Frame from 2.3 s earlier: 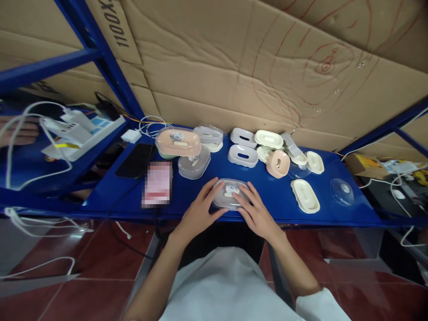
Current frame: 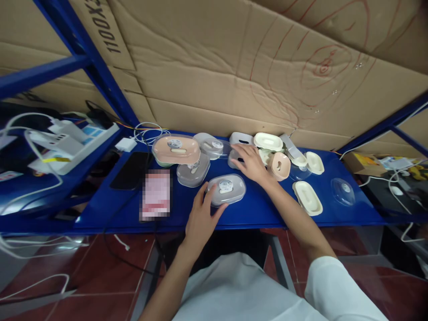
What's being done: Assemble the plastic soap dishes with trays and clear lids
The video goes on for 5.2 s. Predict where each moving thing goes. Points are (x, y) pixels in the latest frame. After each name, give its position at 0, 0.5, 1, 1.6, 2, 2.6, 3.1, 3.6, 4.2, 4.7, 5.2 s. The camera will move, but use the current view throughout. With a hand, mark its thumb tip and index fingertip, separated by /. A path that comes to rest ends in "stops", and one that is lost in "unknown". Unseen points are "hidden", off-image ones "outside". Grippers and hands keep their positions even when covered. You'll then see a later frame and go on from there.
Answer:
lavender slotted tray: (226, 191) (227, 183) (225, 179) stops
clear lid with sticker: (226, 188) (227, 181) (225, 176) stops
pink slotted tray: (279, 166) (277, 189) (247, 209) (235, 203) (241, 200) (246, 205) (245, 207) (242, 203) (242, 211) (242, 209) (243, 205)
cream soap dish base: (265, 156) (265, 156) (265, 156) (268, 199) (264, 208) hidden hidden hidden hidden hidden hidden
clear lid with sticker: (215, 146) (215, 146) (215, 146) (215, 146) (215, 146) (215, 146) (215, 146) (243, 158) (243, 211) (241, 208) (243, 202)
left hand: (224, 204)/(216, 185) (224, 196)/(213, 178) (238, 221)/(242, 216) (228, 217)/(231, 213) (233, 216)/(236, 212) (237, 218)/(241, 213) (233, 217)/(239, 213) (232, 216)/(236, 202) (234, 219)/(232, 204) stops
right hand: (234, 160)/(232, 148) (277, 204)/(274, 193) (269, 192)/(263, 179) (268, 214)/(259, 205) (260, 218)/(257, 207) (262, 204)/(254, 192) (235, 160)/(231, 148) (249, 171)/(248, 159) (256, 221)/(250, 209) (263, 191)/(254, 182) (275, 182)/(273, 172)

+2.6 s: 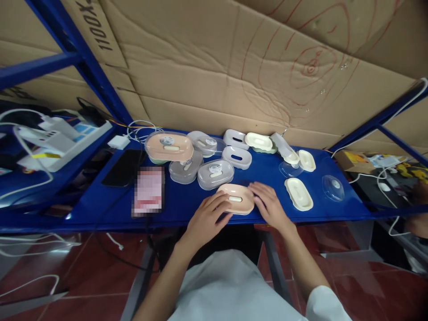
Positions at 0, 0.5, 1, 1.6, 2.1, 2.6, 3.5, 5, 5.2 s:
pink slotted tray: (235, 199) (234, 200) (230, 196) (230, 204) (229, 202) (230, 197) (250, 180) stops
clear lid with sticker: (211, 144) (211, 144) (232, 154) (232, 198) (230, 198) (230, 194) (248, 175) stops
cream soap dish base: (299, 194) (299, 194) (299, 194) (299, 194) (299, 194) (299, 194) (299, 193) (231, 202) (221, 205)
lavender slotted tray: (237, 157) (237, 157) (237, 157) (237, 157) (237, 157) (237, 157) (237, 157) (287, 192) (240, 199)
left hand: (229, 213)/(233, 208) (225, 212)/(230, 208) (224, 211)/(227, 198) (225, 214)/(223, 200) (226, 214)/(223, 202) (226, 213)/(222, 203) (229, 214)/(235, 198) (220, 212)/(223, 208) (219, 211)/(221, 195)
right hand: (253, 199)/(246, 188) (227, 157)/(223, 145) (241, 168)/(239, 156) (247, 216)/(241, 204) (254, 187)/(246, 178) (266, 178)/(264, 169) (278, 202)/(288, 189) (287, 214)/(289, 204) (252, 220)/(249, 210)

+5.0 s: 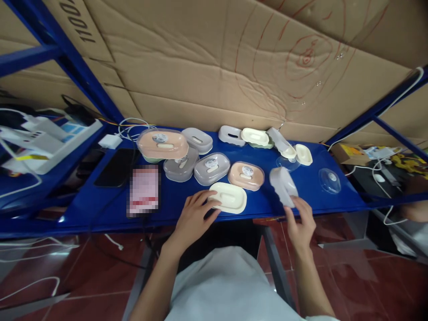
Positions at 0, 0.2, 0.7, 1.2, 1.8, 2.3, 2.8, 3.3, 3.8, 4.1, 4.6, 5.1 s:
cream soap dish base: (228, 198) (218, 202) hidden hidden hidden hidden hidden hidden hidden hidden hidden hidden
lavender slotted tray: (284, 186) (237, 195) (226, 194) (226, 194) (228, 197) (227, 199) (229, 199) (281, 182) (277, 163) stops
clear lid with sticker: (288, 162) (288, 162) (288, 162) (288, 162) (279, 182) (227, 195) (229, 196) (282, 178) (277, 160) stops
lavender slotted tray: (197, 139) (197, 139) (197, 139) (197, 139) (197, 139) (197, 139) (197, 139) (197, 139) (195, 138) (211, 132) (216, 186) (217, 190)
left hand: (217, 209)/(221, 204) (217, 208)/(218, 192) (215, 207)/(217, 194) (215, 207)/(217, 197) (217, 210)/(218, 199) (217, 210)/(215, 188) (216, 209)/(216, 188) (216, 207)/(219, 190) (215, 208)/(219, 195) (214, 206)/(217, 190) (212, 203)/(214, 197) (212, 205)/(216, 200)
right hand: (284, 208)/(286, 198) (249, 215)/(246, 205) (240, 211)/(231, 201) (278, 179)/(283, 167) (288, 195)/(290, 188) (239, 211)/(235, 198) (239, 215)/(236, 201) (283, 194)/(286, 181) (203, 148)/(201, 141) (221, 147)/(218, 142) (234, 179)/(224, 173) (200, 142)/(201, 141)

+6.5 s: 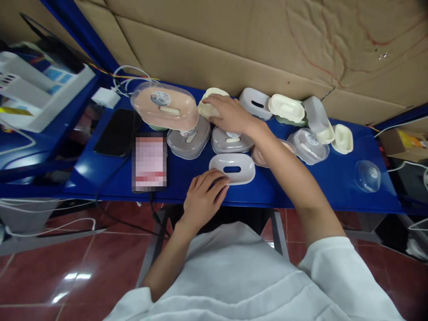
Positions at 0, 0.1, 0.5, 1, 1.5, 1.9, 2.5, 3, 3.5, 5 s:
lavender slotted tray: (232, 169) (231, 168) (230, 169) (229, 168) (230, 169) (239, 170) (252, 187) (238, 179) (244, 181) (220, 103)
cream soap dish base: (213, 103) (207, 107) (203, 101) (255, 196) (249, 180) (262, 181) hidden hidden hidden hidden
clear lid with sticker: (368, 176) (368, 176) (368, 176) (368, 176) (368, 176) (368, 176) (368, 176) (370, 177) (284, 183) (220, 96)
left hand: (225, 187)/(230, 181) (225, 186)/(230, 181) (225, 187)/(230, 182) (222, 185)/(226, 180) (221, 185)/(224, 178) (225, 189)/(231, 184) (236, 197)/(242, 190) (230, 192)/(233, 189) (230, 192)/(234, 174) (227, 191)/(233, 180)
right hand: (213, 118)/(200, 102) (213, 117)/(196, 98) (212, 105)/(204, 103) (279, 215)/(271, 209) (260, 199)/(259, 192) (281, 184)/(276, 182) (252, 208)/(246, 196) (342, 170)/(365, 168) (292, 201)/(296, 183) (245, 100)/(243, 89)

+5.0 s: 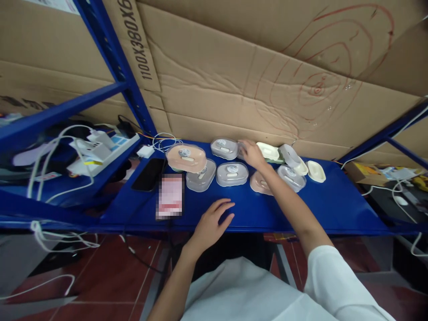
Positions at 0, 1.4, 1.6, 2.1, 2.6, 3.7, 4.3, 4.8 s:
lavender slotted tray: (245, 150) (234, 197) (222, 193) (240, 195) (235, 199) (239, 204) (239, 209) (238, 210)
cream soap dish base: (268, 151) (265, 166) (256, 199) (250, 206) hidden hidden hidden hidden
clear lid with sticker: hidden (252, 155) (252, 155) (252, 155) (252, 155) (282, 212) (238, 204) (238, 205)
left hand: (231, 214)/(235, 205) (231, 212)/(233, 202) (223, 208)/(222, 198) (242, 209)/(244, 199) (232, 214)/(238, 206) (231, 215)/(232, 215) (233, 219)/(234, 198) (233, 222)/(234, 202)
right hand: (239, 148)/(238, 142) (266, 177)/(263, 174) (247, 214)/(244, 205) (257, 212)/(256, 195) (261, 182)/(253, 176) (283, 215)/(286, 201) (242, 223)/(241, 201) (240, 228)/(235, 203)

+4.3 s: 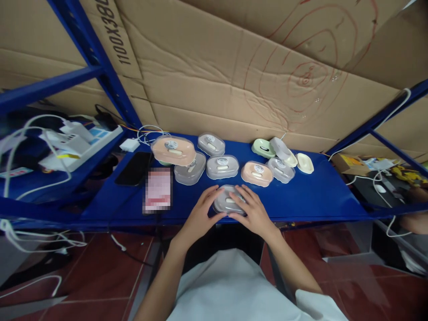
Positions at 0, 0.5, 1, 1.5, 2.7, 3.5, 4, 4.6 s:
lavender slotted tray: (228, 201) (228, 201) (229, 202) (229, 203) (229, 202) (229, 200) (239, 147) (238, 147)
clear lid with sticker: (228, 196) (228, 197) (229, 198) (229, 198) (229, 198) (228, 197) (239, 144) (238, 143)
lavender slotted tray: (280, 149) (280, 149) (280, 149) (280, 149) (280, 149) (280, 149) (273, 149) (262, 150)
right hand: (232, 214)/(231, 192) (230, 219)/(224, 195) (229, 219)/(225, 198) (233, 218)/(227, 197) (233, 217)/(228, 199) (236, 215)/(230, 197) (236, 148)/(238, 139) (264, 166)/(260, 162)

